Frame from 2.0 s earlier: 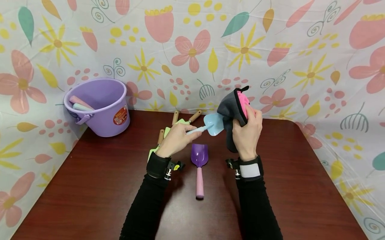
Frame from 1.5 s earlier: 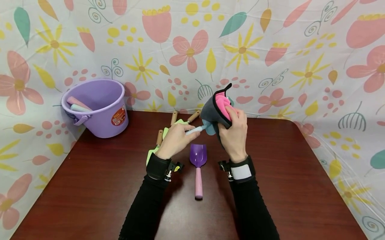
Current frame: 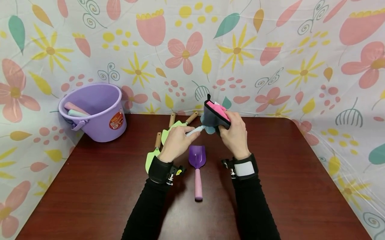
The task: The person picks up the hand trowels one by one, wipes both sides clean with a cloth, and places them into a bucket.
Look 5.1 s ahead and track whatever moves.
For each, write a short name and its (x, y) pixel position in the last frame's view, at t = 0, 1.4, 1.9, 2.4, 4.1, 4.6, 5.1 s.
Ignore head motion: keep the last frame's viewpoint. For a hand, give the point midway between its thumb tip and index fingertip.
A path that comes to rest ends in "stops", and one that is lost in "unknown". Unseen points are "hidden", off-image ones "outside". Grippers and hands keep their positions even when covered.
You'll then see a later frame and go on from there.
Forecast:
light blue trowel: (204, 127) (216, 127) (214, 128) (212, 128) (198, 113) (211, 122) (211, 131)
gray and pink cloth: (214, 115) hidden (216, 125) (218, 124) (215, 132) hidden hidden
left hand: (205, 132) (209, 136) (207, 137) (204, 138) (196, 126) (206, 133) (204, 139)

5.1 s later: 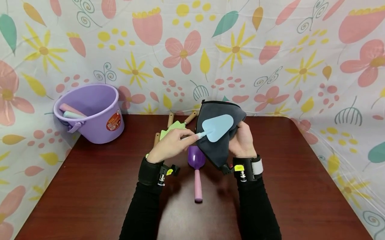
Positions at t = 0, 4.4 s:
light blue trowel: (210, 131) (175, 126)
left hand: (203, 140) (172, 135)

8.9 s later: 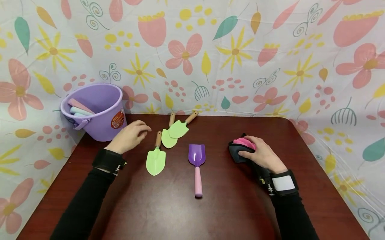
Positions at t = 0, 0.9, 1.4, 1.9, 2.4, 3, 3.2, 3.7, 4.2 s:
gray and pink cloth: (242, 149) (235, 150) (235, 149) (234, 149) (236, 146) (239, 128) (235, 124) (217, 120) (202, 123)
green trowel with wooden handle: (156, 156) (158, 157) (157, 160) (160, 157) (168, 141) (183, 125) (189, 120) (192, 124) (195, 121)
left hand: (154, 133) (165, 147) (162, 151) (162, 151) (169, 140) (182, 136) (189, 133) (191, 134) (199, 133)
right hand: (249, 146) (241, 147) (241, 148) (240, 147) (243, 142) (245, 123) (239, 118) (224, 114) (209, 120)

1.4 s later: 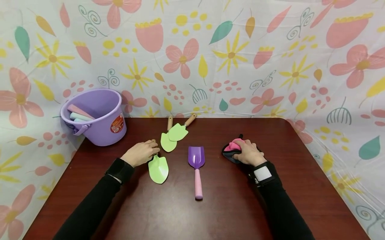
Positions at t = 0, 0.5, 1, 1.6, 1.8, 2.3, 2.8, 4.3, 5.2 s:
gray and pink cloth: (233, 150) (232, 150) (234, 147) (236, 129) (233, 126) (214, 122) (200, 125) (230, 118) (201, 124)
green trowel with wooden handle: (157, 163) (159, 160) (167, 144) (181, 128) (188, 123) (190, 127) (193, 124) (200, 129) (197, 122)
left hand: (162, 154) (161, 153) (168, 143) (181, 138) (187, 135) (190, 137) (197, 135) (200, 139) (200, 133)
right hand: (239, 149) (239, 148) (241, 143) (242, 125) (236, 120) (221, 116) (207, 122) (235, 113) (208, 122)

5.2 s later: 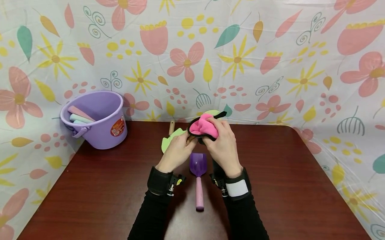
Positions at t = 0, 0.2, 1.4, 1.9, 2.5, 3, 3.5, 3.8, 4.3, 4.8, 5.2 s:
gray and pink cloth: (204, 129) (204, 129) (218, 124) (207, 130) (208, 131) (217, 128) (235, 125) (243, 125) (233, 143) (221, 145) (224, 141)
green trowel with wooden handle: (200, 127) (200, 127) (202, 133) (196, 124) (200, 125) (208, 137) (215, 139) (215, 139) (215, 132) (210, 130) (214, 135)
left hand: (203, 139) (203, 140) (205, 137) (200, 134) (203, 138) (210, 144) (212, 149) (211, 149) (215, 143) (211, 140) (212, 145)
right hand: (212, 128) (212, 127) (226, 121) (213, 128) (213, 128) (224, 123) (243, 119) (251, 119) (236, 123) (219, 129) (227, 122)

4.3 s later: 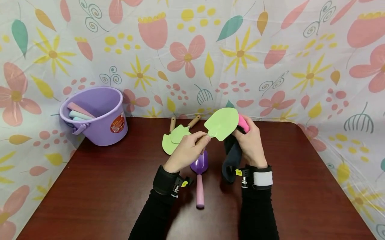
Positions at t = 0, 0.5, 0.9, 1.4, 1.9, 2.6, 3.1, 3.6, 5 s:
gray and pink cloth: (235, 141) (223, 143) (225, 139) (229, 136) (230, 135) (219, 145) (221, 140) (229, 136) (217, 144)
green trowel with wooden handle: (216, 130) (211, 127) (215, 133) (211, 133) (203, 124) (208, 128) (212, 134) (210, 132) (202, 123)
left hand: (216, 141) (212, 138) (213, 143) (210, 141) (204, 134) (206, 140) (207, 145) (204, 142) (200, 137)
right hand: (239, 121) (220, 126) (229, 120) (236, 117) (234, 120) (220, 127) (229, 118) (240, 118) (217, 128)

